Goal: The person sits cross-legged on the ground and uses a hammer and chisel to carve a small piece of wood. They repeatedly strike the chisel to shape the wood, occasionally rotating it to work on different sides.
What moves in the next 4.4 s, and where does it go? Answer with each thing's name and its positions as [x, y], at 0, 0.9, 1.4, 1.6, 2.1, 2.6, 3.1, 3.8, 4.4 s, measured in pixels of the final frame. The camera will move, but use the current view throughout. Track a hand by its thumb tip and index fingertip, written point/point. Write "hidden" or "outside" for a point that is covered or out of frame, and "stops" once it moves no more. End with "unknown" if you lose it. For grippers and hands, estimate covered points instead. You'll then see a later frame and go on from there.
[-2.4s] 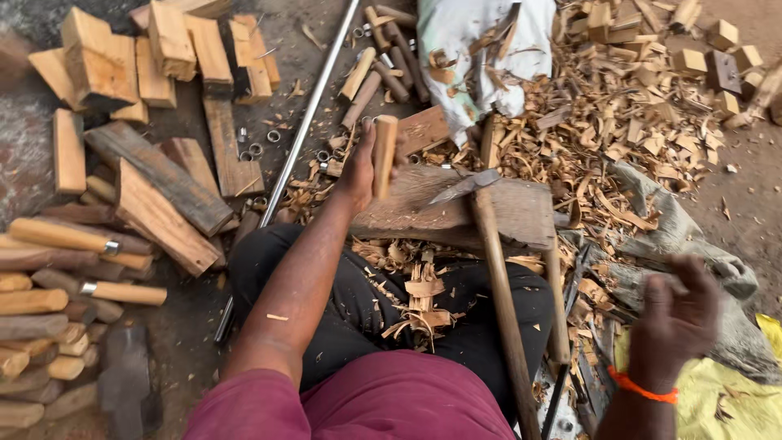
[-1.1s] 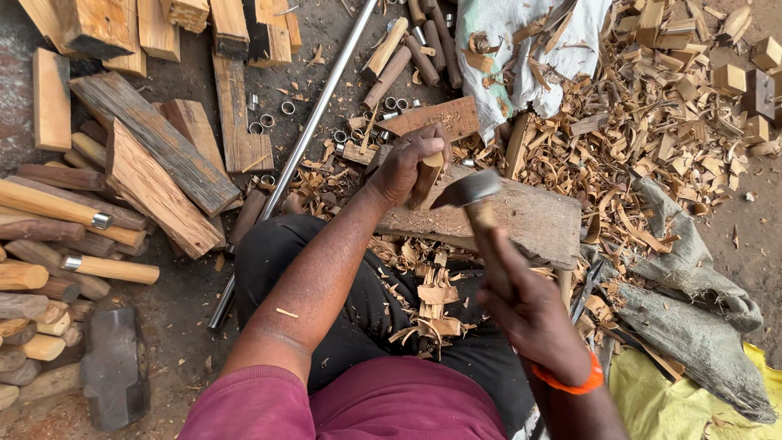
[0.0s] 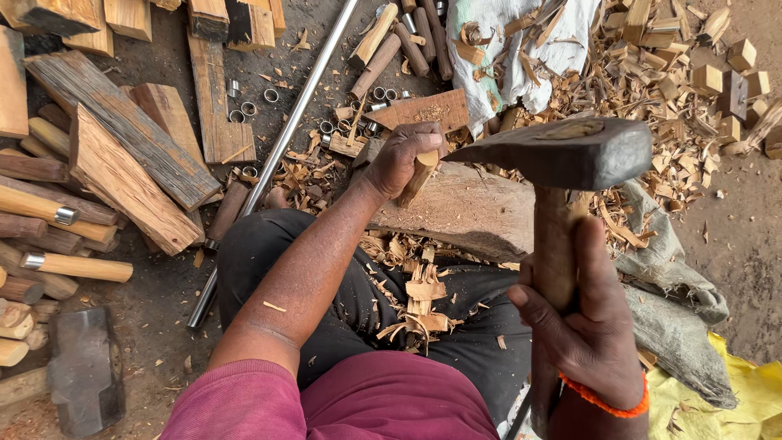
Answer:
adze hammer with wooden handle: [557, 251] [552, 244] [545, 248] [486, 229] [484, 231] [486, 228] [472, 240] [476, 236] [461, 251]
left hand: [433, 141]/[436, 157] [433, 135]/[436, 153] [434, 136]/[436, 152] [434, 133]/[436, 150] [435, 131]/[437, 148] [431, 129]/[435, 147] [428, 129]/[436, 146] [419, 123]/[426, 143] [421, 121]/[428, 140]
right hand: [509, 293]/[577, 215] [508, 284]/[573, 209] [505, 288]/[564, 215] [481, 276]/[518, 202] [470, 279]/[496, 205] [470, 278]/[495, 206] [460, 286]/[483, 216] [459, 284]/[481, 216] [444, 287]/[467, 229]

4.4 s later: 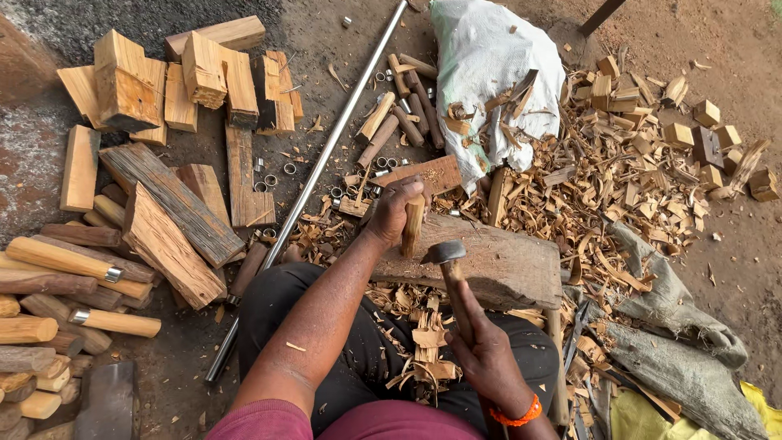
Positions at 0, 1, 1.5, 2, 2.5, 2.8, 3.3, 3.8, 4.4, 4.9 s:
small wooden handle blank: [412, 225] [411, 224] [414, 230] [417, 228] [423, 232] [424, 229] [423, 227] [423, 226] [424, 229] [428, 233]
adze hammer with wooden handle: [461, 299] [462, 300] [487, 295] [464, 293] [466, 291] [460, 287] [448, 290] [455, 288] [483, 286] [515, 284]
left hand: [417, 187]/[424, 202] [417, 184]/[426, 205] [420, 192]/[429, 213] [422, 195]/[430, 212] [430, 201]/[430, 215] [434, 200]/[423, 214] [428, 197]/[423, 210] [434, 198]/[426, 209] [443, 201]/[442, 213] [439, 205]/[441, 216]
right hand: [448, 336]/[464, 278] [450, 334]/[469, 277] [472, 335]/[491, 270] [455, 329]/[468, 262] [459, 325]/[470, 260] [456, 323]/[465, 259] [451, 319]/[458, 254] [453, 318]/[461, 257] [468, 319]/[483, 253] [493, 312]/[517, 243]

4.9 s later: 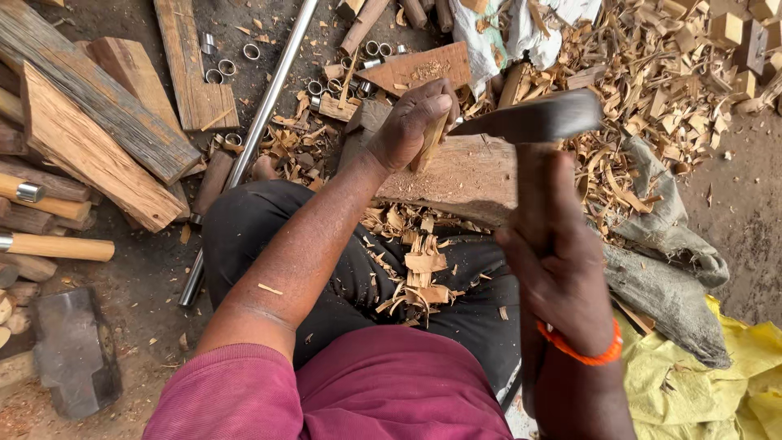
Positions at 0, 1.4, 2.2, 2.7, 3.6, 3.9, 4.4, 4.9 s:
small wooden handle blank: [429, 139] [414, 133] [418, 142] [417, 139] [414, 141] [409, 137] [403, 116] [406, 128]
adze hammer with wooden handle: [535, 210] [481, 219] [503, 237] [484, 230] [506, 221] [457, 214] [456, 223] [508, 224]
left hand: [446, 104]/[445, 118] [410, 56]/[433, 98] [439, 99]/[433, 115] [436, 96]/[429, 112] [433, 97]/[428, 110] [431, 88]/[427, 107] [398, 44]/[420, 86] [420, 79]/[420, 105]
right hand: [502, 240]/[547, 159] [465, 247]/[493, 185] [475, 262]/[510, 187] [459, 257]/[488, 186] [477, 250]/[509, 177] [446, 242]/[460, 178] [441, 247]/[462, 187] [482, 256]/[520, 179]

